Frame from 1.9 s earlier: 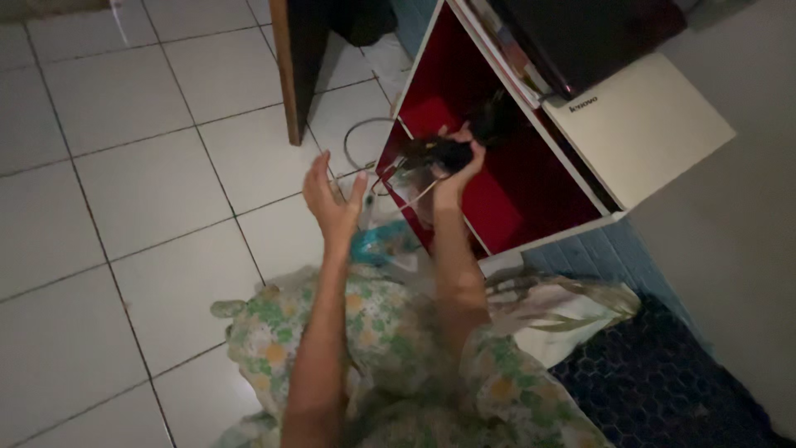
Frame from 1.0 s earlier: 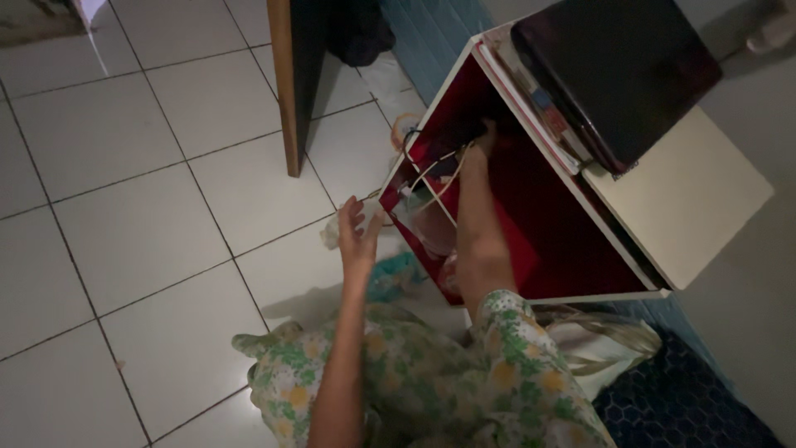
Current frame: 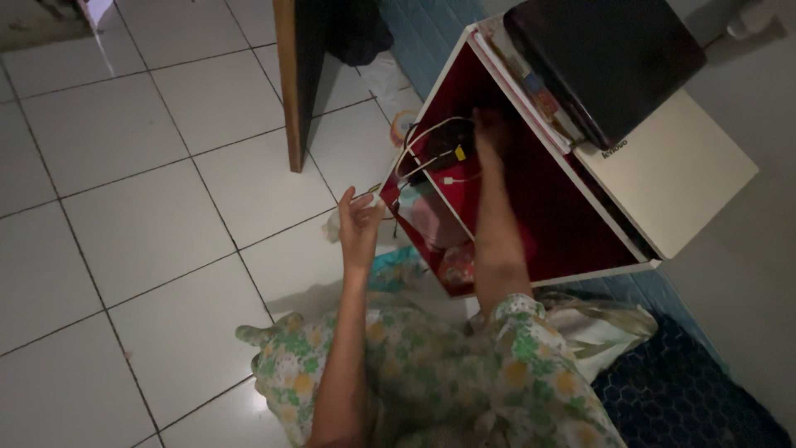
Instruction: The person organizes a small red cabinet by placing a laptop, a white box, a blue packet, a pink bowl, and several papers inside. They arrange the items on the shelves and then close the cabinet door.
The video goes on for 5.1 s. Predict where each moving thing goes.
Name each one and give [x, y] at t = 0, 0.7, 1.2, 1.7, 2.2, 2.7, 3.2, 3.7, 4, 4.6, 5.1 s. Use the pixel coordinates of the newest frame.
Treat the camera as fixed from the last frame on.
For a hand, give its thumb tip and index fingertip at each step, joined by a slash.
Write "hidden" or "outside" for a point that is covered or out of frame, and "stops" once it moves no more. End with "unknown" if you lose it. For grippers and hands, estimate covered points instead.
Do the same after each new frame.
left hand: [380, 207]/[352, 188] [378, 205]/[355, 188] [398, 205]/[378, 188] stops
right hand: [477, 105]/[487, 105] [488, 135]/[491, 134] [388, 195]/[385, 193] [453, 154]/[449, 160] [453, 123]/[456, 120] [382, 171]/[394, 136] [448, 126]/[463, 110] [450, 111]/[473, 91] [472, 136]/[486, 116] [494, 159]/[490, 161] [459, 185]/[468, 189]

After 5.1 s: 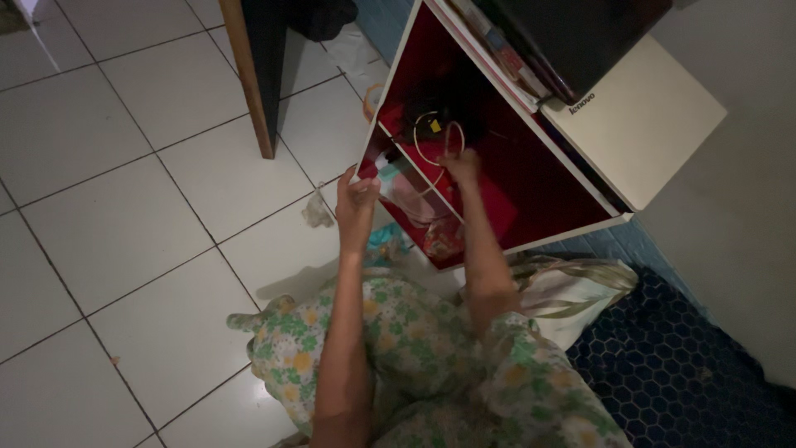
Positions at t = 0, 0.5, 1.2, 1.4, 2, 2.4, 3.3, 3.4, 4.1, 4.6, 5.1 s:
black laptop: [572, 32] [572, 32] [572, 32] [572, 32] [572, 32] [572, 32] [572, 32] [572, 32] outside outside [435, 44]
left hand: [375, 184]/[353, 167] [375, 187]/[354, 171] [373, 186]/[353, 170] [377, 188]/[355, 171] [376, 186]/[353, 170] [375, 185]/[354, 167] [404, 187]/[393, 160] [418, 157]/[415, 137] outside [523, 9]/[510, 4] [380, 134]/[382, 123]
right hand: [438, 156]/[448, 160] [476, 122]/[469, 127] [493, 48]/[495, 50] [468, 58]/[475, 59] [463, 73]/[480, 68] [459, 105]/[463, 113] [542, 114]/[550, 94] [547, 104]/[546, 83] [570, 65]/[553, 63] [575, 56]/[564, 39] [445, 174]/[445, 135]

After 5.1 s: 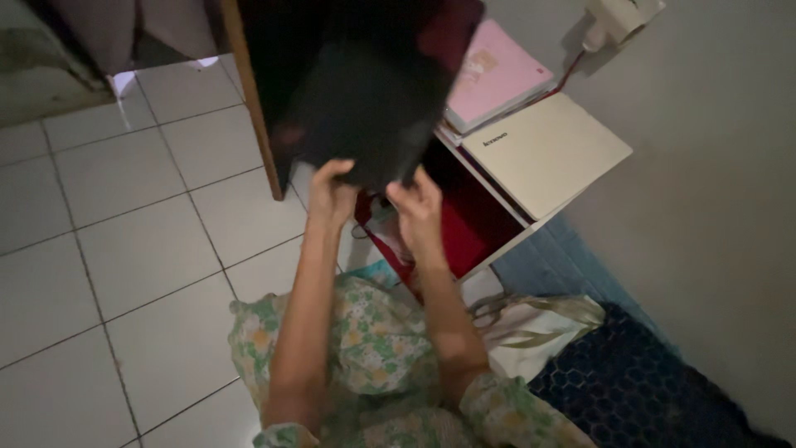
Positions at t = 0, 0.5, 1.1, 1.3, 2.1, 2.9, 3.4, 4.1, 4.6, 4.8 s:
black laptop: [373, 87] [292, 187] [403, 225] [427, 222] [438, 228] [436, 215] [435, 218] [441, 215] [449, 214] [449, 216]
left hand: [348, 160]/[353, 153] [250, 251]/[249, 213] [360, 249]/[372, 239] [386, 238]/[405, 230] [417, 254]/[414, 235] [412, 232]/[419, 228] [418, 240]/[416, 225] [427, 234]/[427, 226] [443, 239]/[442, 226] [441, 236]/[440, 225]
right hand: [391, 186]/[394, 158] [307, 266]/[327, 214] [391, 270]/[423, 241] [422, 255]/[444, 237] [450, 246]/[460, 236] [448, 247]/[453, 232] [456, 243]/[457, 246] [465, 247]/[479, 236] [474, 240]/[479, 231] [471, 240]/[477, 233]

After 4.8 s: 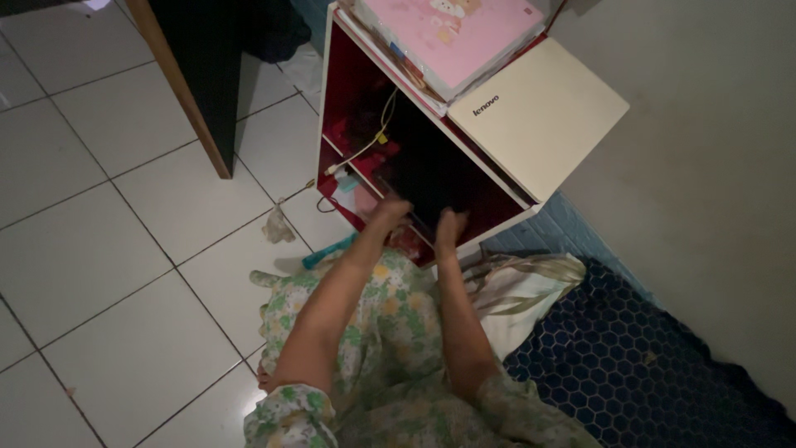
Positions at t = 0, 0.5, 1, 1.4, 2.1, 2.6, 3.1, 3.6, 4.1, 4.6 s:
black laptop: [425, 184] [423, 182] [384, 191] stops
white Lenovo laptop: [539, 116] [539, 116] [539, 116] [539, 116] [528, 113] [467, 183] [315, 227] [389, 203] [419, 192] [423, 191]
left hand: [417, 203]/[414, 190] [410, 196]/[408, 191] [423, 188]/[425, 186] [441, 166]/[446, 154] [477, 147]/[461, 139] [389, 251]/[360, 201] [271, 303]/[257, 264] [355, 241]/[347, 217] [387, 223]/[377, 196] [395, 217]/[391, 197]
right hand: [449, 206]/[454, 196] [436, 211]/[463, 198] [464, 233]/[458, 233] [617, 105]/[625, 105] [604, 89]/[590, 95] [557, 155]/[551, 139] [400, 227]/[391, 205] [383, 263]/[392, 236] [411, 241]/[416, 221] [416, 236]/[420, 219]

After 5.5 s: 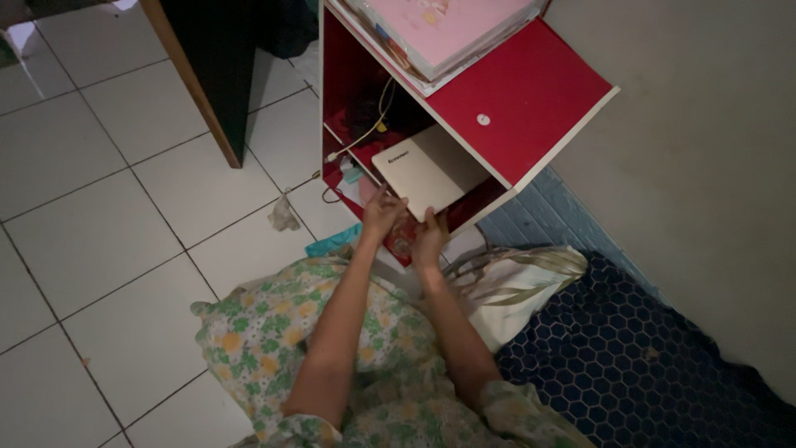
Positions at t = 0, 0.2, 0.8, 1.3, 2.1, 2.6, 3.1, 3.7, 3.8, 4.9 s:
white Lenovo laptop: [429, 172] [434, 169] [439, 167] [445, 162] [438, 163] stops
blue wet wipes packet: [333, 243] [333, 243] [333, 243] [333, 243] [333, 243] [306, 245] [284, 219] [294, 211] [299, 207] [311, 193]
left hand: [406, 201]/[387, 183] [408, 206]/[394, 180] [363, 202]/[363, 191] [297, 222]/[294, 216] [280, 202]/[280, 191] [335, 182]/[339, 174] [315, 197]/[324, 194] [326, 181]/[337, 177] [334, 185]/[348, 188] [359, 215]/[368, 214]
right hand: [431, 207]/[436, 196] [442, 199]/[443, 193] [434, 192]/[447, 188] [424, 188]/[439, 188] [355, 233]/[363, 218] [324, 238]/[328, 230] [269, 227]/[281, 229] [324, 227]/[333, 235] [329, 223]/[335, 230] [382, 232]/[385, 233]

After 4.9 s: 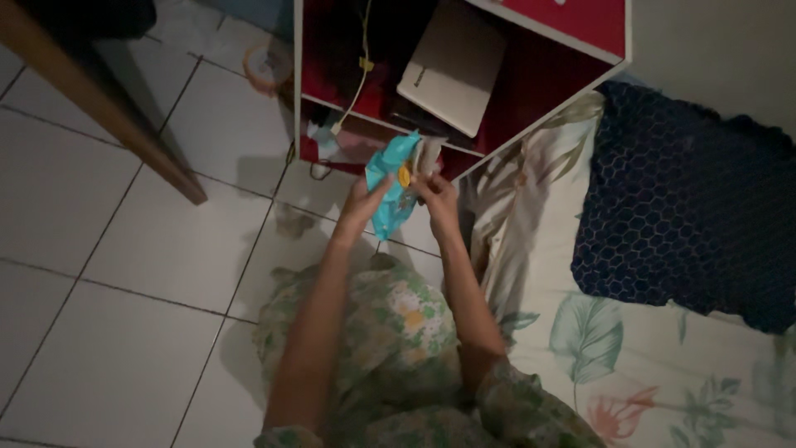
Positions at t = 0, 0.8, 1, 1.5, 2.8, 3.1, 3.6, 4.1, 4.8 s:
blue wet wipes packet: [393, 184] [387, 176] [384, 172] [351, 192] [263, 140] [277, 129] [259, 125] [260, 156] [276, 180]
crumpled used wipe: [294, 221] [294, 221] [294, 221] [294, 221] [316, 180] [332, 170] [307, 184] [325, 177] [337, 195]
small folded used wipe: [427, 156] hidden hidden hidden [393, 208] stops
left hand: [390, 176]/[393, 171] [364, 162]/[380, 156] [363, 158]/[381, 153] [324, 180]/[337, 178] [241, 133]/[246, 129] [252, 117]/[255, 117] [239, 114]/[239, 115] [236, 152]/[247, 137] [252, 179]/[261, 169]
right hand: [416, 180]/[415, 179] [440, 186]/[445, 176] [399, 183]/[398, 163] [355, 208]/[352, 198] [335, 171]/[328, 174] [344, 158]/[348, 166] [310, 183]/[306, 183] [343, 180]/[341, 166] [355, 200]/[360, 183]

